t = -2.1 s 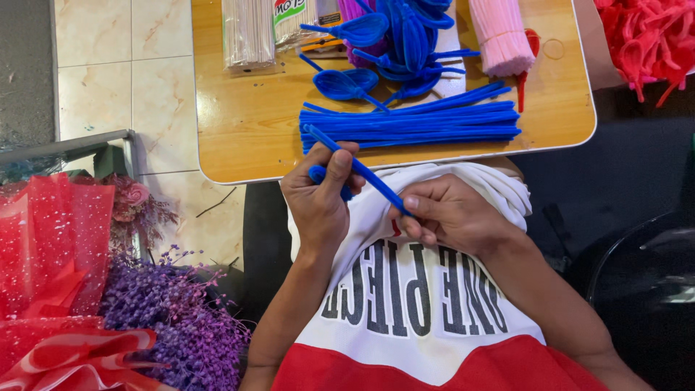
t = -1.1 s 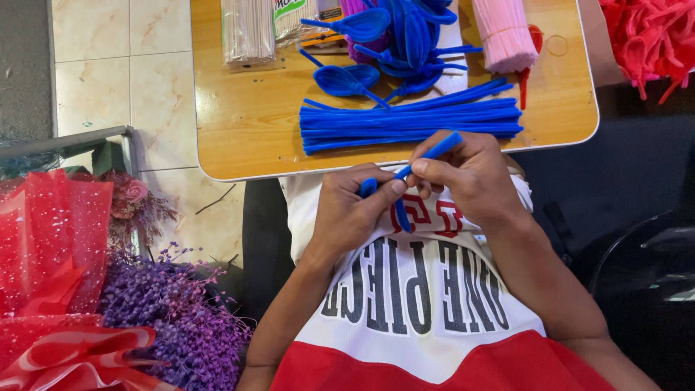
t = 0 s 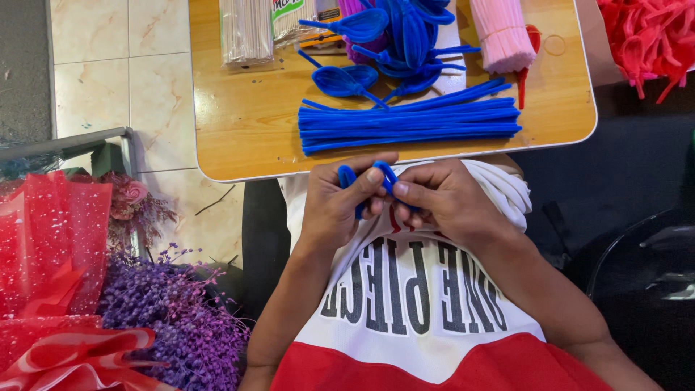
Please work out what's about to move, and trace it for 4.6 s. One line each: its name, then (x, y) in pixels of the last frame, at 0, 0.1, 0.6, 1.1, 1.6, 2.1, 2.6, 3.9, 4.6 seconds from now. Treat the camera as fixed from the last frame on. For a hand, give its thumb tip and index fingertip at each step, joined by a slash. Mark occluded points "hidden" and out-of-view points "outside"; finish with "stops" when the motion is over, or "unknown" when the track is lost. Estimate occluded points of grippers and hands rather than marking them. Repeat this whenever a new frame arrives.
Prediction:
folded blue pipe cleaner: (389, 180) (389, 181) (381, 167) (386, 172) (414, 163) (392, 182) (379, 175) (391, 189) (386, 200)
folded blue pipe cleaner: (347, 180) (349, 179) (352, 179) (349, 185) (377, 172) (389, 185) (364, 193) (376, 198) (373, 203)
long blue pipe cleaner: hidden hidden hidden hidden hidden hidden hidden (362, 171) (392, 167)
left hand: (379, 169)/(386, 156) (383, 173)/(388, 163) (397, 173)/(390, 160) (342, 144)/(382, 147) (379, 166)/(374, 136) (394, 168)/(389, 146) (360, 156)/(358, 148) (370, 157)/(376, 146) (365, 164)/(374, 160)
right hand: (392, 188)/(391, 202) (392, 191)/(394, 207) (390, 185)/(388, 194) (392, 185)/(387, 196) (414, 161)/(405, 169) (393, 181)/(399, 186) (412, 127)/(410, 121) (401, 185)/(392, 186) (430, 178)/(410, 159)

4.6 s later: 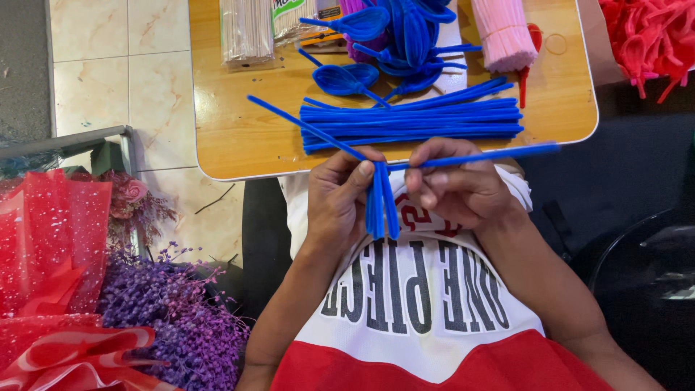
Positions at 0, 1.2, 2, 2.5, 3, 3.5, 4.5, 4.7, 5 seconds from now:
folded blue pipe cleaner: (387, 199) (395, 209) (389, 208) (385, 217) (386, 222) (388, 228) (387, 193) stops
folded blue pipe cleaner: (374, 202) hidden hidden hidden hidden (381, 234) (371, 204) (371, 204) (376, 211)
long blue pipe cleaner: (393, 166) (433, 148) (424, 170) (427, 173) (416, 148) (412, 176) (353, 143) (349, 145) (355, 157)
left hand: (366, 163)/(375, 159) (405, 185)/(413, 206) (403, 188)/(410, 209) (401, 199)/(404, 222) (400, 181)/(394, 183) (405, 204)/(406, 209) (380, 165)/(376, 164) (379, 164)/(375, 162) (386, 174)/(383, 174)
right hand: (431, 177)/(412, 158) (448, 143)/(432, 159) (428, 192)/(418, 168) (410, 203)/(403, 198) (408, 170)/(419, 176) (406, 188)/(415, 192) (396, 185)/(398, 190) (390, 187)/(385, 191) (392, 179)/(395, 192)

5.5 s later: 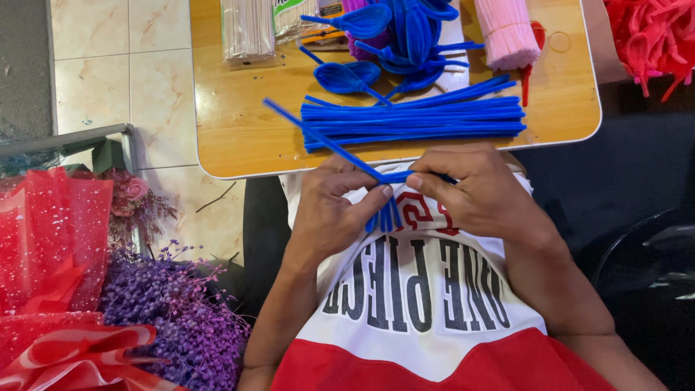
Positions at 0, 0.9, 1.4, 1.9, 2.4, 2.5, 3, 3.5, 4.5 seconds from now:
folded blue pipe cleaner: (391, 195) (398, 180) (401, 196) (395, 182) (395, 182) (395, 181) (387, 197) stops
folded blue pipe cleaner: (377, 217) (382, 204) (390, 198) (377, 200) hidden hidden hidden hidden hidden
long blue pipe cleaner: (369, 172) (359, 149) (365, 179) (354, 152) (361, 140) (360, 140) (350, 156) (352, 149) (359, 145)
left hand: (393, 187)/(389, 190) (395, 167)/(389, 181) (379, 200)/(381, 198) (382, 164)/(380, 169) (380, 157)/(378, 163) (382, 157)/(380, 163) (386, 165)/(381, 171) (382, 162)/(377, 175) (391, 160)/(385, 170)
right hand: (408, 173)/(415, 188) (393, 188)/(403, 207) (402, 206)/(416, 228) (404, 175)/(398, 192) (378, 203)/(382, 219) (382, 199)/(378, 222) (398, 184)/(385, 145) (396, 189)/(391, 197) (375, 207)/(376, 225)

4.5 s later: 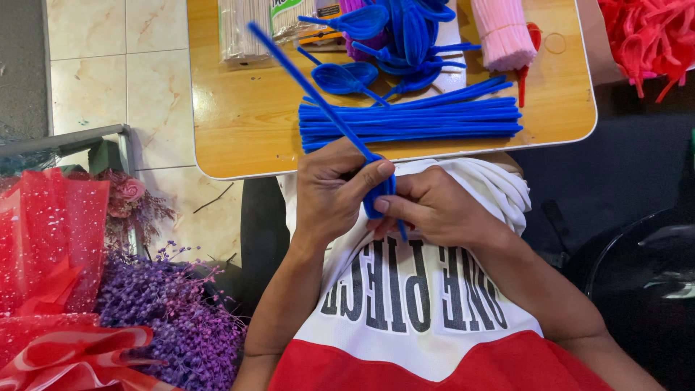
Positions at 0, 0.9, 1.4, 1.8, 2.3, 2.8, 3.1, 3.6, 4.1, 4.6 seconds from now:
folded blue pipe cleaner: (380, 193) (383, 180) (390, 166) (392, 174) (395, 175) (402, 168) (405, 166) (385, 171) (387, 178) (398, 195)
long blue pipe cleaner: (356, 144) (360, 136) (365, 135) (368, 151) (379, 167) (395, 184) (400, 183) hidden hidden hidden
left hand: (388, 160)/(382, 169) (394, 153)/(389, 154) (359, 151)/(356, 143) (367, 168)/(364, 171) (369, 162)/(374, 161) (391, 173)/(390, 167) (393, 171)/(392, 166) (369, 154)/(377, 172) (359, 160)/(368, 176) (391, 197)/(387, 208)
right hand: (373, 207)/(374, 224) (373, 195)/(373, 219) (390, 186)/(406, 221) (400, 192)/(418, 224) (398, 194)/(414, 222) (397, 181)/(403, 202) (394, 184)/(399, 208) (398, 177)/(412, 205) (408, 181)/(420, 212) (401, 197)/(413, 208)

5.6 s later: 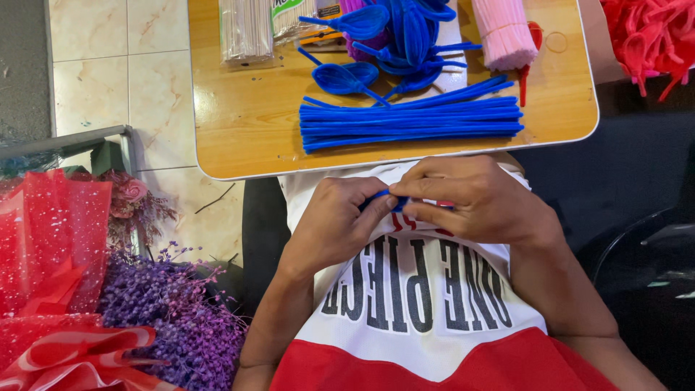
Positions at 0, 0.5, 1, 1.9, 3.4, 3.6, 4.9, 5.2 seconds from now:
folded blue pipe cleaner: (382, 200) (377, 197) (376, 194) (371, 200) (413, 195) (417, 218) (397, 188) (385, 176)
left hand: (393, 197)/(395, 207) (400, 195)/(403, 200) (397, 187)/(399, 199) (394, 194)/(397, 200) (408, 208)/(399, 207) (416, 220)/(415, 224) (397, 191)/(402, 178) (390, 176)/(396, 167)
right hand: (404, 204)/(393, 199) (405, 196)/(400, 198) (404, 192)/(398, 187) (399, 192)/(393, 194) (410, 183)/(417, 186) (411, 182)/(420, 188) (402, 176)/(420, 197) (406, 171)/(400, 191)

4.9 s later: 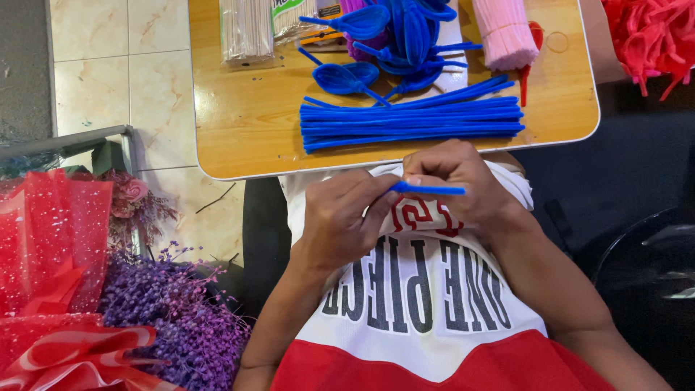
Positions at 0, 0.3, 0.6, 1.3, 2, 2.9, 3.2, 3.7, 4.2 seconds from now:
folded blue pipe cleaner: (397, 189) (385, 176) (363, 185) (380, 192) (372, 194) (374, 162) (381, 162) (388, 172) (407, 153)
left hand: (397, 191)/(402, 179) (390, 177)/(396, 168) (379, 182)/(390, 173) (396, 188)/(402, 178) (390, 196)/(395, 196) (395, 163)/(389, 155) (402, 164)/(401, 161) (397, 145)/(402, 152) (411, 179)/(400, 191)
right hand: (402, 177)/(420, 197) (406, 172)/(400, 192) (403, 180)/(399, 185) (404, 179)/(411, 192) (398, 195)/(400, 198) (388, 180)/(382, 195) (386, 179)/(389, 199) (391, 190)/(393, 204) (401, 171)/(395, 164)

